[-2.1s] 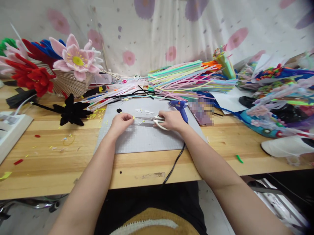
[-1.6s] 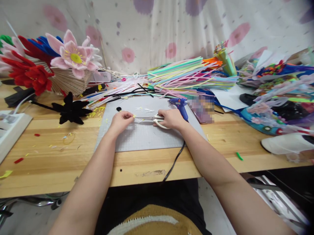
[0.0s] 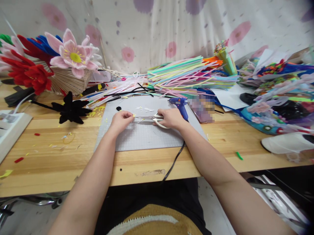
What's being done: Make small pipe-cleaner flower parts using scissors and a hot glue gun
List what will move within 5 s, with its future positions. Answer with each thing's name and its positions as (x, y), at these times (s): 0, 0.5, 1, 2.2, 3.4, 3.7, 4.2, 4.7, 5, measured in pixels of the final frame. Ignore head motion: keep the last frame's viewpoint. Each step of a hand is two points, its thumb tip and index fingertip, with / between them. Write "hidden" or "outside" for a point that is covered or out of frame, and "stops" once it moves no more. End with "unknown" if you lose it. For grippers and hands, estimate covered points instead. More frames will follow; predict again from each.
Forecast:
white-handled scissors: (154, 119) (156, 114) (161, 107) (166, 110) stops
small yellow-tipped white stamen: (134, 116) (133, 114) (132, 112) (141, 116) (143, 118) (143, 118) (143, 117) stops
left hand: (134, 117)/(134, 118) (133, 116)/(132, 116) (133, 113)/(132, 115) (140, 119)/(140, 119) (143, 120)/(143, 121) (143, 120)/(143, 121) (143, 119)/(143, 120) (144, 120)/(144, 118) (147, 119)/(143, 116)
right hand: (154, 122)/(160, 117) (156, 116)/(162, 114) (163, 113)/(167, 109) (146, 119)/(141, 115) (147, 118)/(141, 114) (146, 117)/(143, 111) (142, 117)/(143, 109) (143, 115)/(145, 106) (143, 115)/(145, 105)

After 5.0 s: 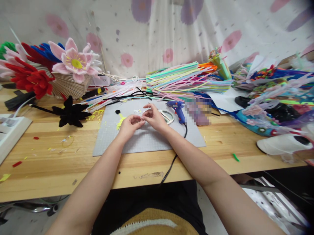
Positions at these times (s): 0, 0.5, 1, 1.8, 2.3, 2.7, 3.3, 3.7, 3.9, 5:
white-handled scissors: (165, 115) (165, 115) (159, 113) (151, 110) (113, 114) (101, 114) stops
small yellow-tipped white stamen: (142, 118) (142, 119) (138, 119) (121, 109) (105, 112) (103, 116) (101, 117) (99, 119) (98, 120) (96, 117)
left hand: (146, 122)/(142, 119) (142, 122)/(143, 121) (140, 121)/(140, 122) (126, 110)/(124, 112) (109, 114)/(108, 116) (106, 118)/(105, 118) (105, 120)/(103, 119) (102, 121)/(100, 120) (101, 121)/(99, 120) (99, 119)/(97, 117)
right hand: (142, 118)/(144, 109) (143, 119)/(143, 110) (158, 112)/(158, 107) (148, 116)/(153, 112) (119, 124)/(128, 124) (113, 124)/(126, 124) (112, 126)/(124, 125) (108, 126)/(121, 125) (107, 127)/(120, 125) (110, 127)/(118, 119)

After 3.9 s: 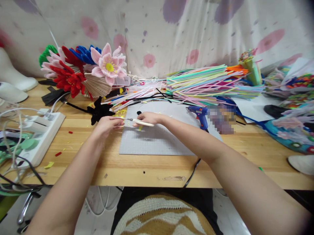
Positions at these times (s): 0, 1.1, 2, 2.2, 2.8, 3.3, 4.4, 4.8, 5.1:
white-handled scissors: (138, 121) (137, 121) (139, 116) (139, 115) (143, 116) (174, 107) (178, 113) stops
small yellow-tipped white stamen: (123, 119) (121, 117) (121, 118) (118, 117) (113, 112) (131, 119) (156, 112) stops
left hand: (126, 121)/(123, 120) (125, 119)/(122, 117) (126, 119)/(123, 120) (121, 119)/(119, 119) (115, 116)/(117, 119) (136, 122)/(132, 121) (157, 113)/(157, 112) (157, 114)/(156, 111) (155, 113)/(154, 114)
right hand: (132, 127)/(142, 126) (134, 127)/(139, 119) (134, 120)/(143, 118) (134, 119)/(144, 117) (138, 119)/(147, 116) (171, 112)/(176, 113) (178, 116)/(176, 114) stops

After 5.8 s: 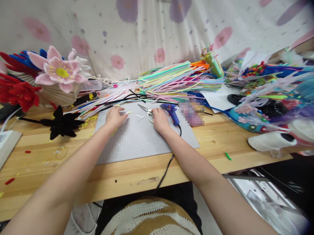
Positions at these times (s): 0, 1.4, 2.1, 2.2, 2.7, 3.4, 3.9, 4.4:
left hand: (126, 114)/(125, 112) (108, 111)/(106, 105) (120, 117)/(120, 108) (120, 117)/(120, 108) (114, 110)/(112, 106) (143, 121)/(140, 125) (130, 121)/(128, 124) (102, 115)/(102, 122)
right hand: (155, 115)/(151, 114) (128, 114)/(124, 110) (128, 112)/(123, 106) (130, 112)/(125, 106) (139, 118)/(140, 116) (138, 124)/(140, 123) (145, 119)/(146, 117) (145, 111)/(149, 117)

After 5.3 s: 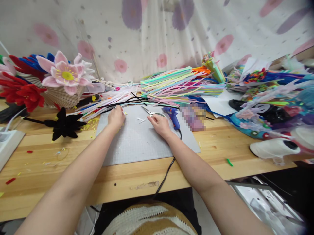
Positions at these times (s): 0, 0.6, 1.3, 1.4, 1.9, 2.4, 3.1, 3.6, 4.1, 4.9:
white-handled scissors: (154, 114) (154, 114) (154, 114) (154, 114) (154, 114) (154, 114) (154, 114) (154, 114) (150, 117) (134, 125)
small yellow-tipped white stamen: (123, 112) (134, 120) (132, 117) (131, 117) (133, 117) (135, 123) (136, 121) (135, 122) (131, 121) (120, 114)
left hand: (122, 114)/(123, 111) (133, 123)/(130, 119) (134, 117)/(135, 116) (133, 117)/(135, 115) (132, 117)/(133, 117) (138, 124)/(138, 125) (135, 123)/(135, 122) (135, 123)/(135, 124) (132, 122)/(131, 123) (122, 115)/(121, 116)
right hand: (148, 117)/(156, 123) (135, 122)/(137, 112) (134, 117)/(139, 114) (133, 118)/(137, 115) (134, 114)/(138, 113) (132, 121)/(136, 114) (133, 119)/(139, 112) (146, 115)/(147, 109) (157, 119)/(157, 118) (134, 129)/(140, 129)

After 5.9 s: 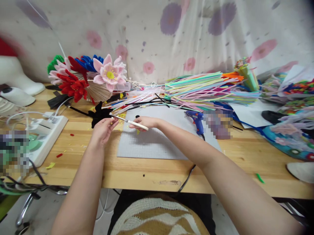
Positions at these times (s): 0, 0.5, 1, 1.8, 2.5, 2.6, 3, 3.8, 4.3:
white-handled scissors: (133, 123) (143, 115) (168, 108) (177, 116) (172, 126) (172, 126) (172, 126) (175, 115) (171, 108)
small yellow-tipped white stamen: (113, 117) (117, 117) (148, 108) (154, 111) (152, 112) (151, 115) stops
left hand: (114, 119)/(113, 120) (117, 116)/(116, 119) (150, 109)/(149, 111) (158, 117)/(155, 108) (152, 111)/(151, 111) (158, 114)/(155, 114) (156, 113)/(154, 116) (145, 109)/(145, 113) (142, 110)/(140, 113)
right hand: (127, 128)/(137, 128) (140, 120)/(148, 117) (167, 111)/(170, 109) (174, 116)/(173, 115) (173, 129)/(175, 126) (172, 128)/(174, 126) (172, 128)/(174, 125) (174, 116)/(175, 119) (169, 110)/(170, 107)

